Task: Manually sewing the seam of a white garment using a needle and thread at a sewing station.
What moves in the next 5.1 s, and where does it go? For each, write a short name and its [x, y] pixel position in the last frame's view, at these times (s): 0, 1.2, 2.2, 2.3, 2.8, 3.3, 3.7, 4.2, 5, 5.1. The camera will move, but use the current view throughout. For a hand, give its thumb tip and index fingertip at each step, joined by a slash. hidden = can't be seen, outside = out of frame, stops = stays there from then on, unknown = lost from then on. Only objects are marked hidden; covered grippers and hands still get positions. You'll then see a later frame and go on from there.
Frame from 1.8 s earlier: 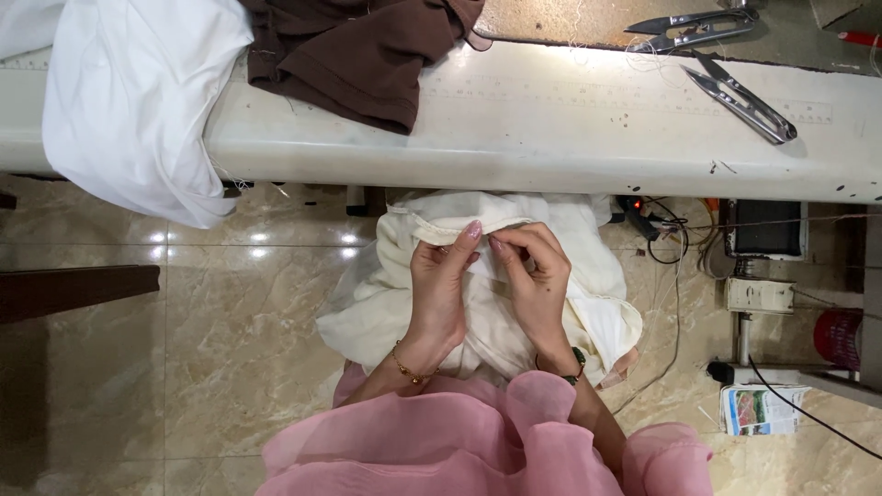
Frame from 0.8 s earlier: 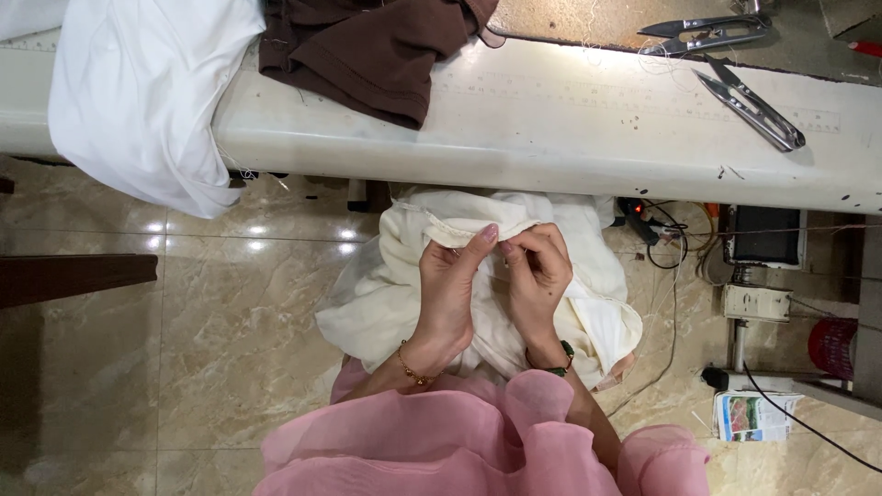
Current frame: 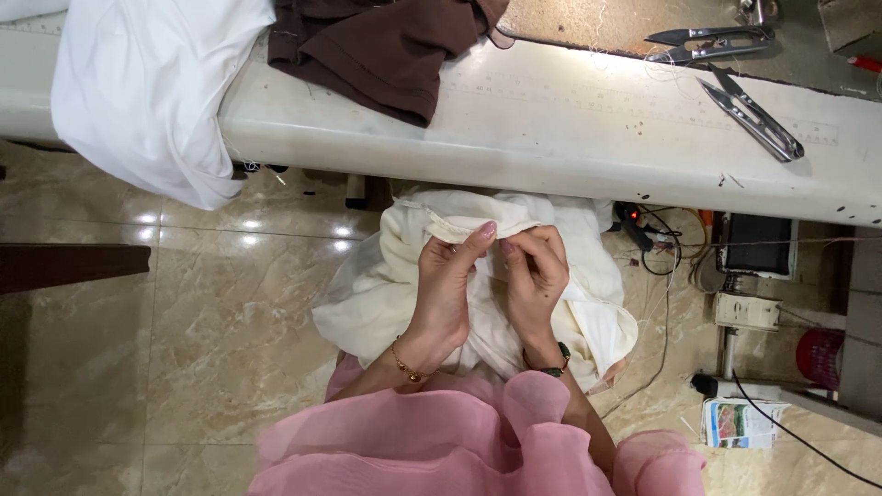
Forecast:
left hand: [486, 232]/[478, 229] [490, 244]/[487, 230] [490, 241]/[489, 233] [490, 241]/[490, 231] [488, 242]/[487, 235] [489, 243]/[486, 236] [491, 245]/[488, 234] [493, 244]/[491, 236] stops
right hand: [508, 243]/[508, 239] [506, 246]/[506, 245] [506, 244]/[508, 245] [506, 245]/[510, 244] [505, 246]/[507, 244] [505, 244]/[510, 245] [506, 245]/[510, 246] [508, 242]/[510, 243] [513, 250]/[522, 247] [515, 248]/[530, 244]

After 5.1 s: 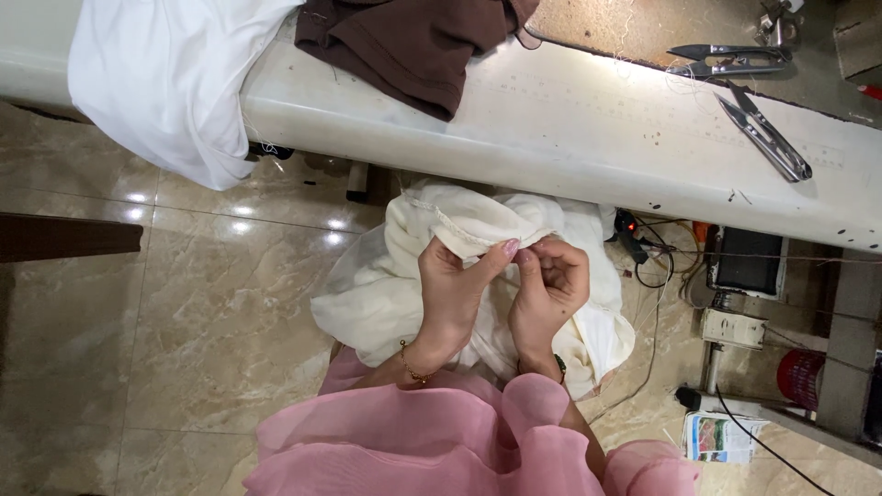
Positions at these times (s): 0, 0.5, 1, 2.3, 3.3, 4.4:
sewing needle with thread: hidden [534, 234] [699, 250] [660, 256] [499, 235] [495, 234]
left hand: [511, 247]/[506, 230] [506, 245]/[495, 222] [481, 231]/[474, 217] [478, 236]/[468, 214] [474, 239]/[469, 225] [473, 238]/[469, 225]
right hand: [524, 251]/[539, 248] [541, 245]/[544, 238] [750, 256]/[732, 247] [689, 262]/[680, 258] [512, 240]/[517, 232] [510, 237]/[512, 227]

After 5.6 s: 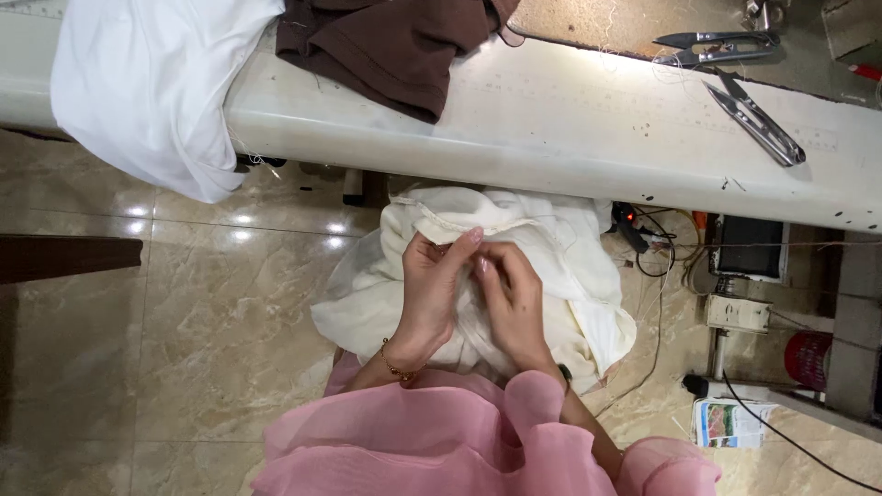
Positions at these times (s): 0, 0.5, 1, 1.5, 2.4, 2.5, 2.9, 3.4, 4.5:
cream white garment: [475, 282] [483, 282] [480, 282] [478, 282] [475, 282] [474, 278] [475, 279] [469, 276] [446, 278]
sewing needle with thread: hidden hidden [556, 272] [670, 289] [501, 236] [514, 233] [584, 229] hidden hidden
left hand: [472, 234]/[467, 227] [463, 231]/[459, 217] [479, 234]/[467, 217] [465, 229]/[459, 217] [471, 230]/[463, 217] [469, 228]/[461, 215] [477, 233]/[467, 220] [460, 233]/[455, 220] [466, 283]/[427, 242]
right hand: [484, 264]/[482, 253] [493, 254]/[492, 252] [556, 276]/[558, 275] [747, 281]/[732, 289] [509, 243]/[513, 238] [526, 240]/[528, 238] [589, 229]/[588, 233] [482, 232]/[487, 218] [472, 241]/[474, 230]

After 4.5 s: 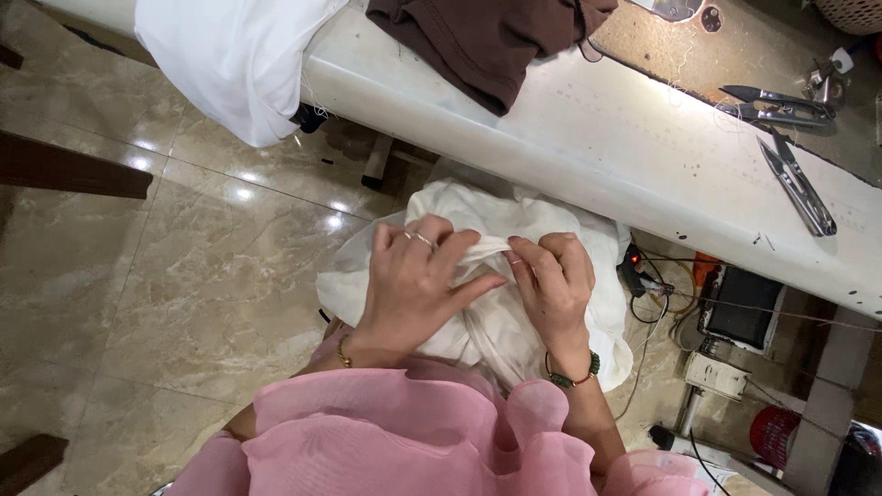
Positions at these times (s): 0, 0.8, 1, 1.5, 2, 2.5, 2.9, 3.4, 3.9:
sewing needle with thread: hidden hidden hidden hidden hidden hidden [553, 347] [528, 296] hidden
left hand: [503, 290]/[473, 243] [479, 268]/[492, 262] [487, 271]/[499, 273] [492, 273]/[498, 271] [480, 275]/[472, 257] [473, 261]/[490, 274] [508, 285]/[522, 297] [506, 253]/[509, 264] [502, 251]/[508, 255]
right hand: [510, 251]/[519, 242] [510, 272]/[522, 269] [509, 271]/[521, 268] [506, 274]/[518, 270] [514, 260]/[518, 267] [504, 276]/[503, 271] [540, 289]/[545, 302] [526, 257]/[531, 264] [609, 312]/[621, 291]

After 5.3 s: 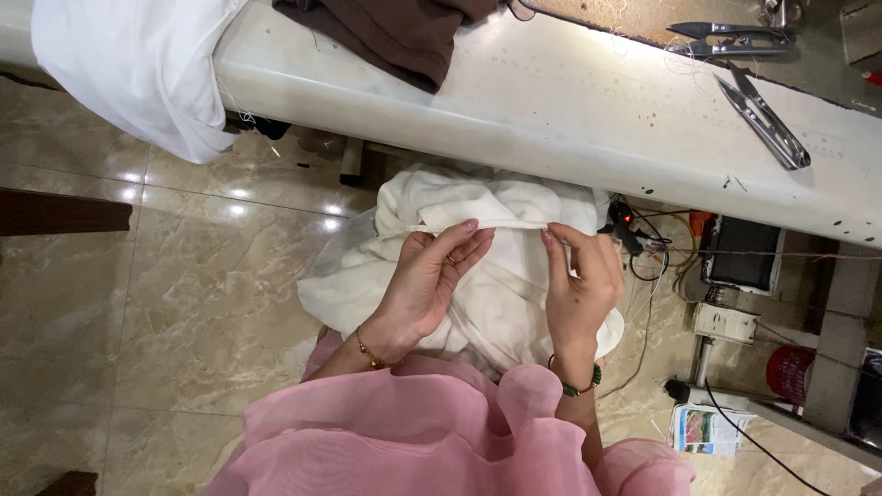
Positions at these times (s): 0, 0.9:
left hand: [466, 229]/[474, 231] [466, 211]/[477, 210]

